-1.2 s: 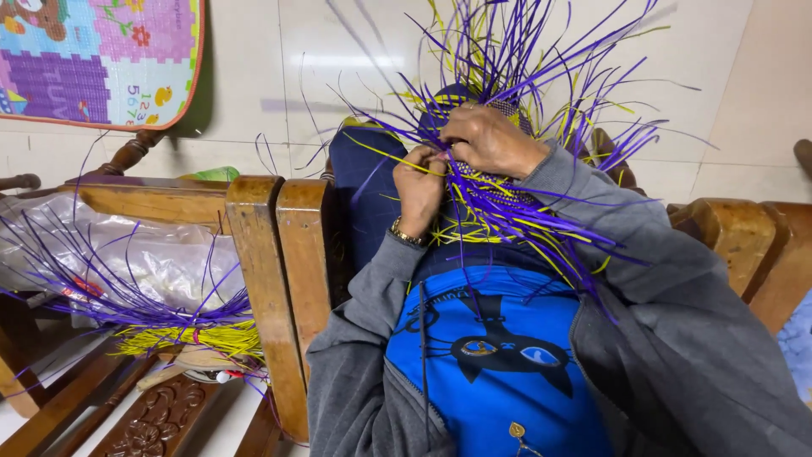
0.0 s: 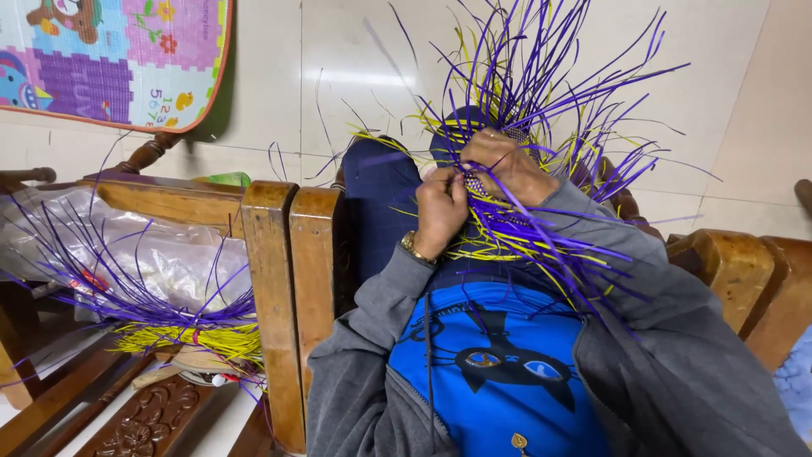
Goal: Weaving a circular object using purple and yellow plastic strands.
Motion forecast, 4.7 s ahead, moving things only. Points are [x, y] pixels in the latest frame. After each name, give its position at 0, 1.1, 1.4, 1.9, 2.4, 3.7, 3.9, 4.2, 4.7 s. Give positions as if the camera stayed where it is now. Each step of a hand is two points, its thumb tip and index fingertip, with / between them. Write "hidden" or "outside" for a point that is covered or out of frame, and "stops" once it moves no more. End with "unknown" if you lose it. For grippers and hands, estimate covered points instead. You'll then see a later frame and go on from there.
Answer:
left hand: [458, 175]/[460, 175] [456, 173]/[460, 169] [448, 175]/[455, 171] [458, 171]/[461, 166] [467, 179]/[465, 183] [439, 158]/[445, 165] [448, 158]/[458, 164] [449, 176]/[454, 186] [434, 161]/[436, 174]
right hand: [459, 167]/[464, 167] [455, 169]/[447, 162] [459, 187]/[458, 180] [463, 158]/[461, 157] [450, 161]/[442, 166] [459, 298]/[453, 263] [461, 299]/[454, 266] [462, 298]/[456, 267] [466, 292]/[464, 270]

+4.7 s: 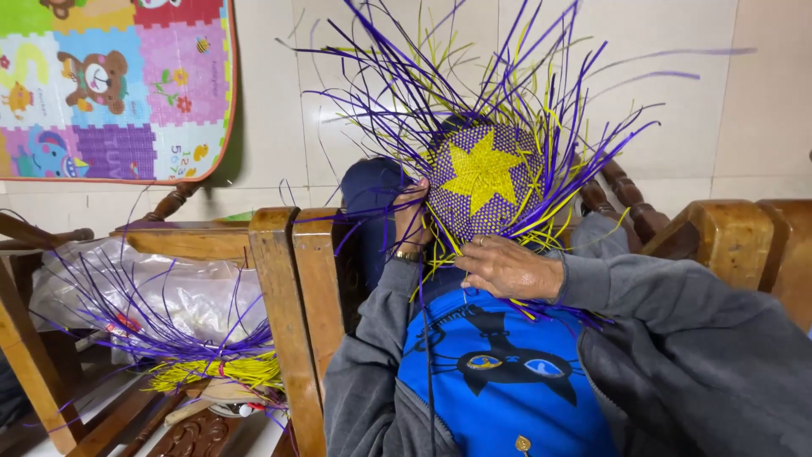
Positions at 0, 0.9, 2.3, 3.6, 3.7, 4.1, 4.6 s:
purple and yellow woven hat with star pattern: [483, 180] [485, 182] [504, 173] [495, 174] [491, 174] [399, 193] [306, 279]
left hand: [420, 170]/[423, 183] [430, 180]/[434, 192] [444, 181]/[451, 204] [447, 193]/[451, 196] [447, 193]/[450, 197] [351, 228]/[357, 236] [272, 330]/[277, 337]
right hand: [461, 286]/[457, 266] [464, 284]/[465, 268] [463, 264]/[479, 238] [463, 257]/[464, 241] [462, 259]/[461, 243] [473, 267]/[465, 225] [478, 256]/[477, 249]

